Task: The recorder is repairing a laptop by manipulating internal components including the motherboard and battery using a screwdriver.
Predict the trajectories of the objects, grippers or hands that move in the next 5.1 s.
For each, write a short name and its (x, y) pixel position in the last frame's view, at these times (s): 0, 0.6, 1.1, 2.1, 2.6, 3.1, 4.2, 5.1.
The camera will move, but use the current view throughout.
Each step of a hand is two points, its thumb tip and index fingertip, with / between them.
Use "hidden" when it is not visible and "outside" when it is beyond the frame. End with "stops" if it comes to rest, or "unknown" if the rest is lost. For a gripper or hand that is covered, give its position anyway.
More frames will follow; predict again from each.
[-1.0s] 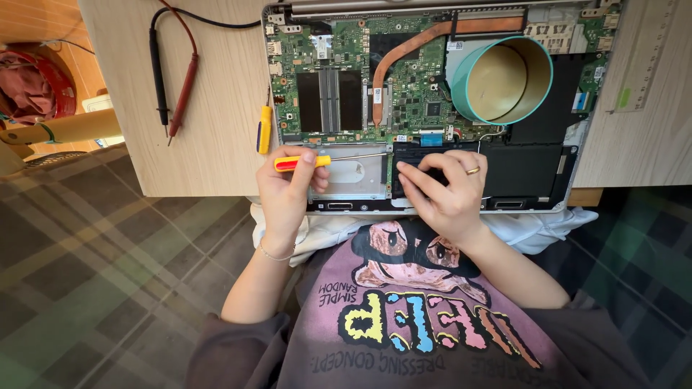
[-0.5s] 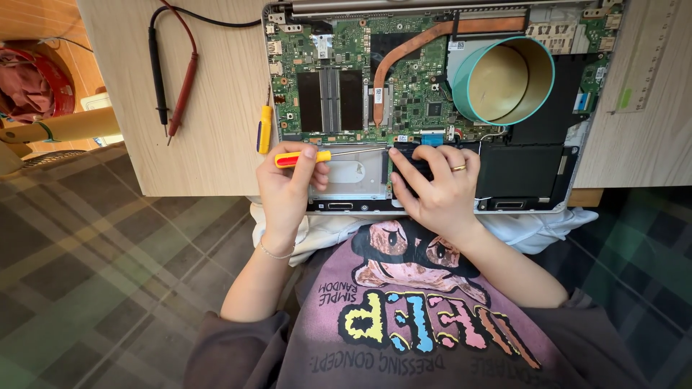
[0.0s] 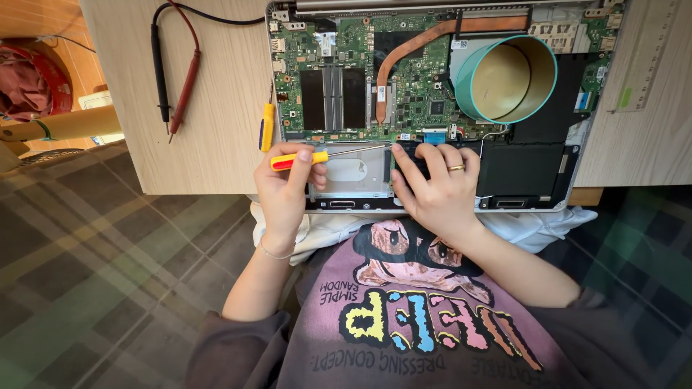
yellow and red screwdriver: (320, 157) (326, 186) (327, 181) (319, 182) (326, 178) (327, 169) (302, 169) (353, 189)
left hand: (305, 152)/(310, 153) (321, 189)/(317, 180) (323, 184)/(320, 178) (309, 182)/(309, 177) (311, 176)/(317, 173) (313, 165)/(320, 165) (284, 165)/(296, 163) (356, 194)/(348, 187)
right hand: (397, 171)/(396, 148) (404, 170)/(400, 150) (401, 170)/(397, 147) (404, 169)/(404, 146) (403, 169)/(403, 147) (403, 168)/(402, 146) (400, 174)/(396, 153) (406, 159)/(401, 145)

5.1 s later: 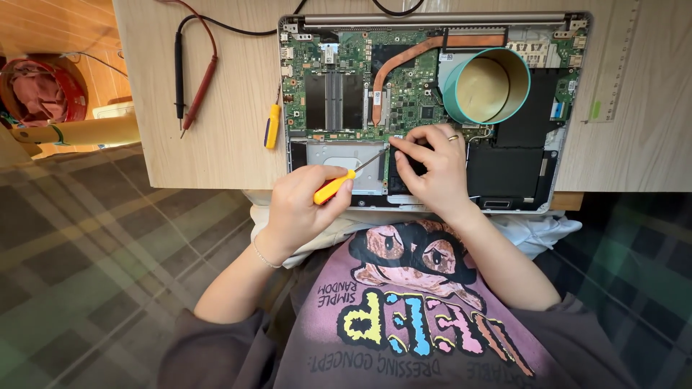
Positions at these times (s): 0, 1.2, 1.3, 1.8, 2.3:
left hand: (349, 182)/(342, 175) (390, 163)/(383, 150) (392, 172)/(387, 157) (407, 175)/(413, 154) (403, 162)/(401, 140)
right hand: (398, 156)/(393, 142) (398, 163)/(402, 149) (399, 161)/(402, 147) (398, 159)/(403, 135) (393, 157)/(402, 127)

